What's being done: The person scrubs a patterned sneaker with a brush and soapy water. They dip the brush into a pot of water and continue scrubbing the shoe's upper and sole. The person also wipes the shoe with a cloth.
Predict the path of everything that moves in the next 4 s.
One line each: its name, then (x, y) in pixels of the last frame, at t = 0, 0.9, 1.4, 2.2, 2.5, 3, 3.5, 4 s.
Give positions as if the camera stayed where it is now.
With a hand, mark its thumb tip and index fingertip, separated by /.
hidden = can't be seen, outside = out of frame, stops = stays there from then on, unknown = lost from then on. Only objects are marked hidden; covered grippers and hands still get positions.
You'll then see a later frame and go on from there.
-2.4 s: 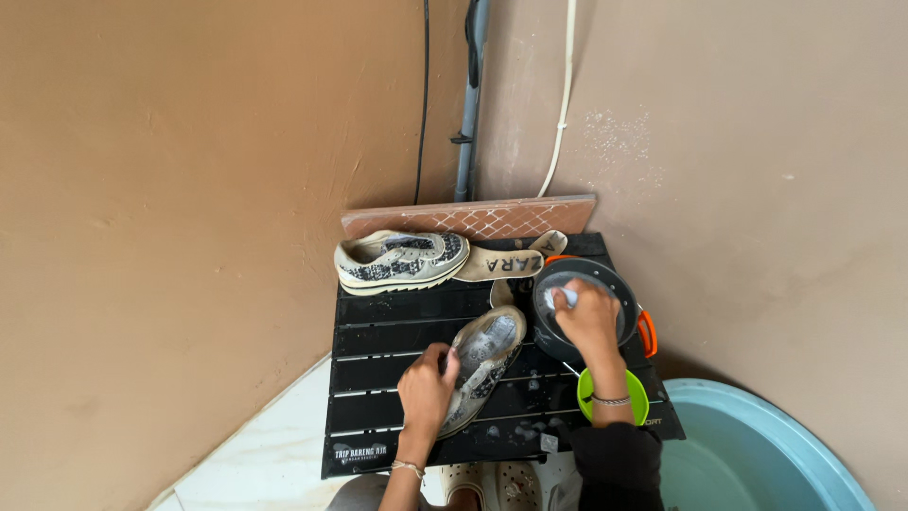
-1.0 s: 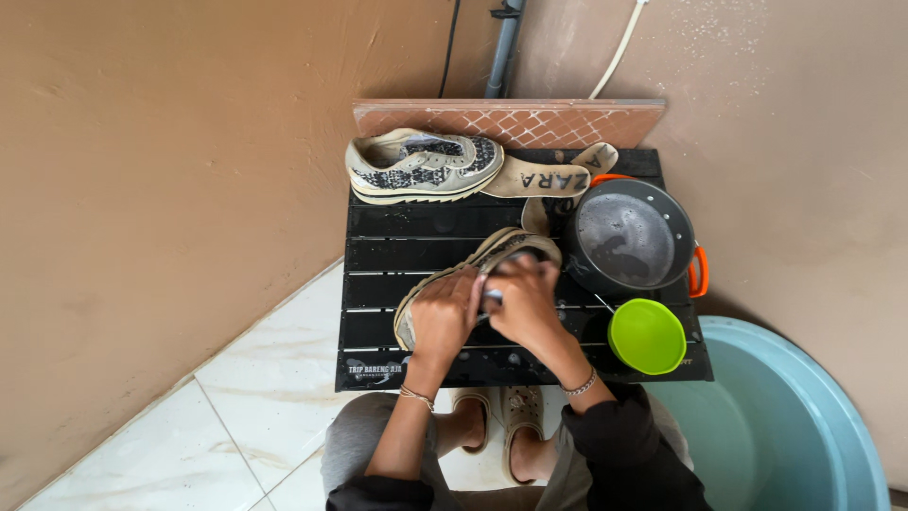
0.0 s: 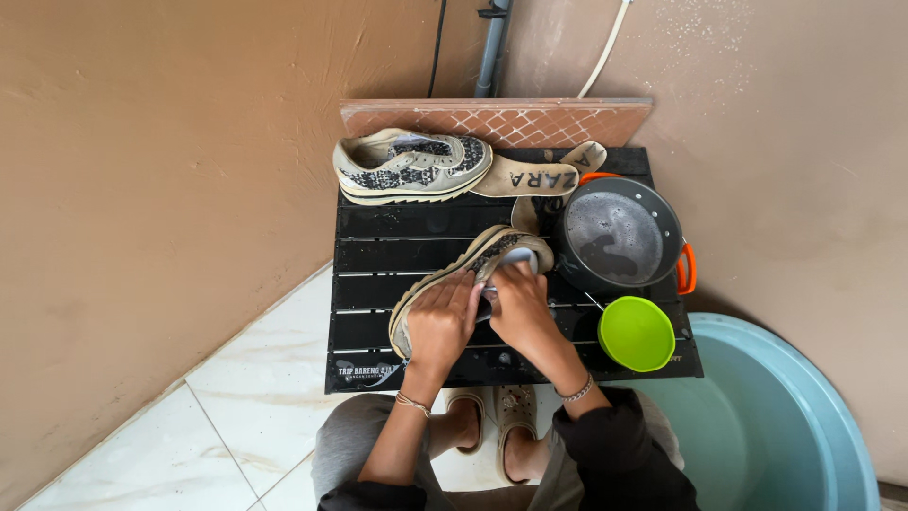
patterned beige and black sneaker: (467, 285) (467, 291) (463, 291) (473, 290) (478, 290) stops
pale blue scrub brush: (508, 271) (535, 275) (514, 282) (514, 280) (519, 283) (513, 290) (526, 283) (517, 299)
left hand: (480, 283)/(474, 273) (476, 285)/(470, 275) (475, 284)/(469, 278) (486, 290)/(478, 279) (495, 294)/(485, 282) (495, 295)/(486, 283) (499, 298)/(491, 286) (502, 300)/(494, 287)
right hand: (490, 297)/(487, 294) (558, 267)/(558, 249) (523, 308)/(543, 268) (502, 300)/(513, 284) (499, 306)/(529, 269) (499, 319)/(512, 290) (509, 302)/(526, 285) (499, 314)/(508, 304)

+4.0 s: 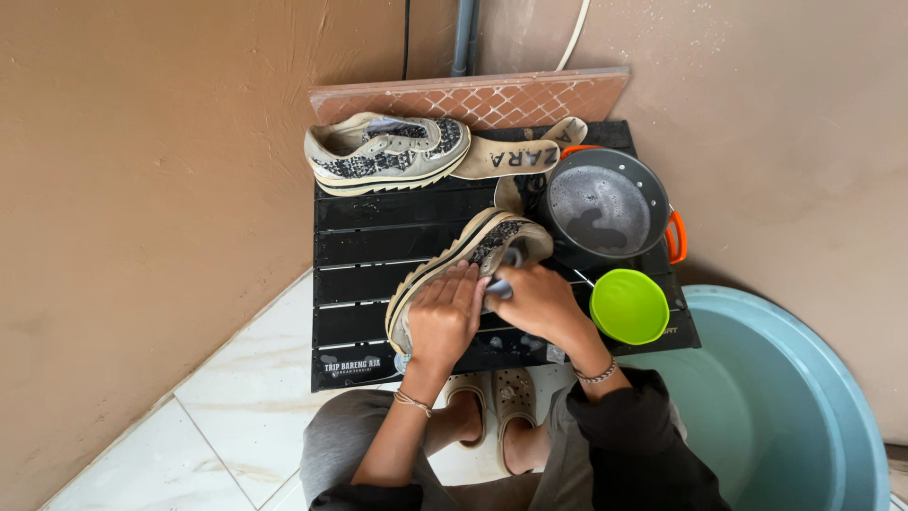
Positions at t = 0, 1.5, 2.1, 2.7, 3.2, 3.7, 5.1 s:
pale blue scrub brush: (502, 278) (512, 285) (506, 279) (515, 267) (498, 297) (523, 262) (514, 264)
right hand: (484, 295)/(494, 285) (497, 293)/(506, 289) (491, 305)/(498, 291) (499, 294)/(509, 279) (483, 309)/(492, 301) (506, 284)/(520, 270) (497, 294)/(512, 274)

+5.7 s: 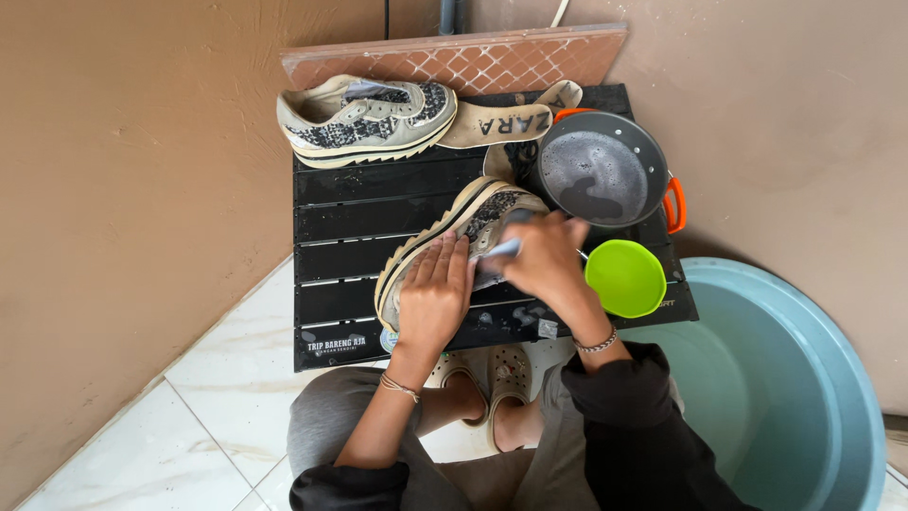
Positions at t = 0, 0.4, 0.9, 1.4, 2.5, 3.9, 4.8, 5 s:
pale blue scrub brush: (506, 240) (514, 239) (499, 260) (514, 243) (619, 157) (504, 252) (480, 267) (488, 264)
right hand: (487, 269)/(502, 253) (496, 264)/(510, 245) (477, 284)/(492, 264) (498, 269)/(512, 249) (601, 177)/(625, 142) (500, 278)/(488, 269) (470, 290)/(472, 287) (482, 269)/(483, 262)

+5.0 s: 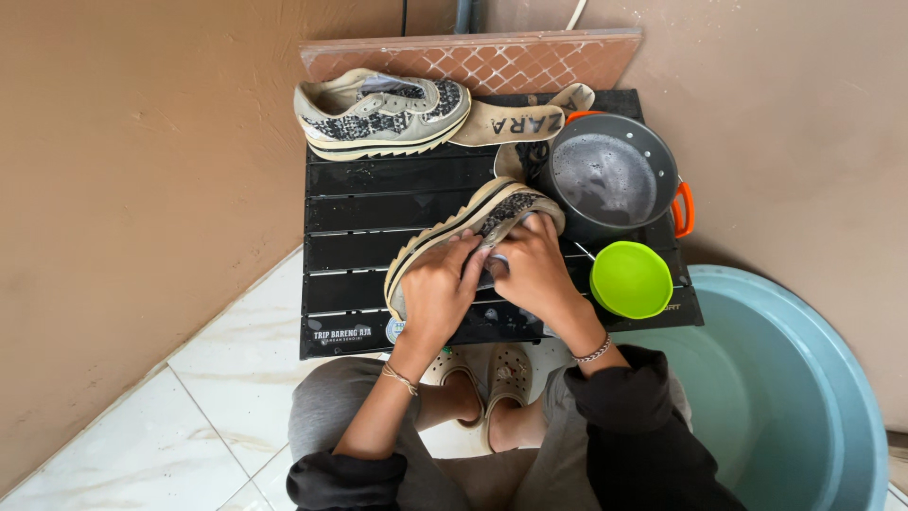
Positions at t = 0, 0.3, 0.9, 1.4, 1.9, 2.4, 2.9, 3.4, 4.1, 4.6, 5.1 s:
pale blue scrub brush: (498, 261) (492, 268) (497, 269) (520, 249) (514, 263) (509, 270) (508, 276) (525, 258) (520, 256) (502, 278) (516, 258)
left hand: (484, 251)/(478, 241) (486, 252)/(480, 241) (491, 254)/(483, 242) (492, 255)/(484, 243) (493, 259)/(487, 246) (502, 260)/(494, 245) (500, 262)/(494, 248) (499, 259)/(493, 244) (493, 257)/(487, 242) (492, 256)/(486, 243) (498, 261)/(491, 247)
right hand: (492, 266)/(493, 259) (481, 278)/(483, 276) (484, 274)/(495, 278) (527, 268)/(526, 254) (512, 274)/(510, 274) (506, 286)/(509, 285) (486, 286)/(484, 284) (513, 263)/(516, 260) (508, 266)/(513, 261) (485, 290)/(487, 286) (503, 271)/(510, 267)

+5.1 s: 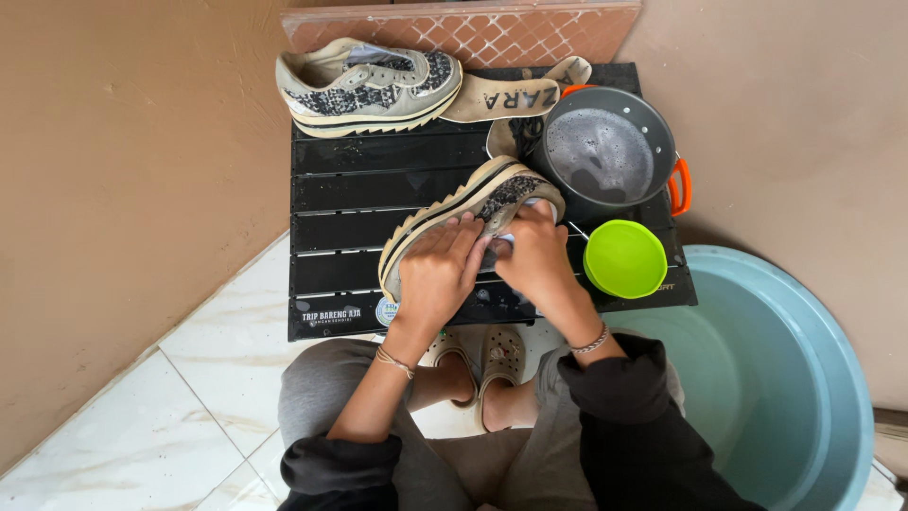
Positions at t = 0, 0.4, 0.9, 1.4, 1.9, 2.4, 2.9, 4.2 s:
pale blue scrub brush: (509, 236) (526, 221) (494, 257) (509, 232) (493, 253) (507, 241) (502, 249) (526, 279)
right hand: (496, 249)/(503, 245) (492, 251)/(499, 244) (485, 268)/(481, 265) (498, 250)/(504, 247) (482, 263)/(483, 264) (498, 259)/(501, 254) (488, 258)/(486, 252) (514, 274)/(498, 262)

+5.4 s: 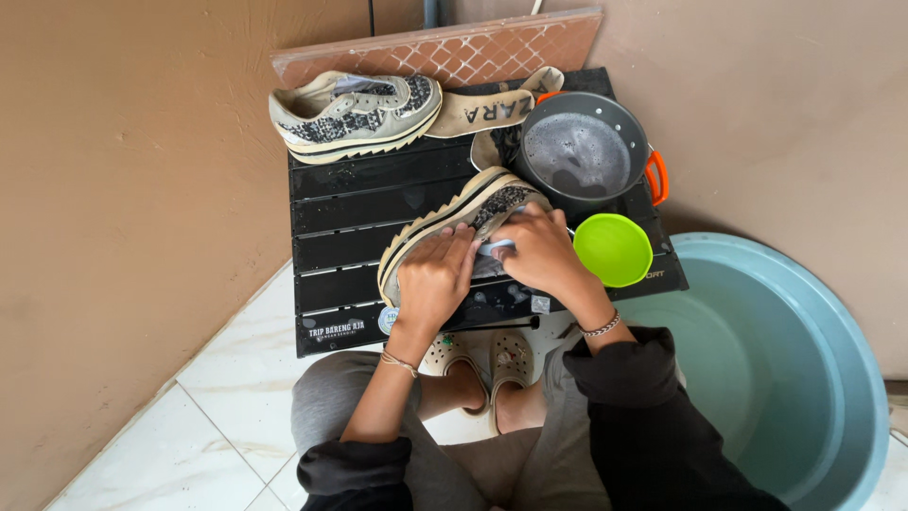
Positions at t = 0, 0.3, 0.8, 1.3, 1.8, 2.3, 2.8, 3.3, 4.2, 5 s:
patterned beige and black sneaker: (463, 233) (461, 233) (450, 234) (416, 229) (414, 250) (418, 250) (418, 253) (410, 218) (412, 212) (405, 218)
pale blue scrub brush: (498, 247) (501, 249) (489, 225) (493, 231) (484, 241) stops
left hand: (479, 242)/(476, 232) (488, 247)/(448, 200) (469, 241)/(421, 214) (413, 239)/(381, 218) (416, 257)/(385, 223) (429, 278)/(403, 225) (435, 282)/(411, 225) (416, 232)/(309, 233) (380, 239)/(377, 215) (356, 217)/(366, 211)
right hand: (496, 257)/(497, 251) (491, 259)/(497, 256) (514, 216)/(511, 208) (519, 230)/(521, 213) (492, 216)/(482, 182) (471, 246)/(436, 199) (477, 245)/(427, 216) (479, 212)/(440, 180) (500, 171)/(497, 153) (489, 197)/(488, 170)

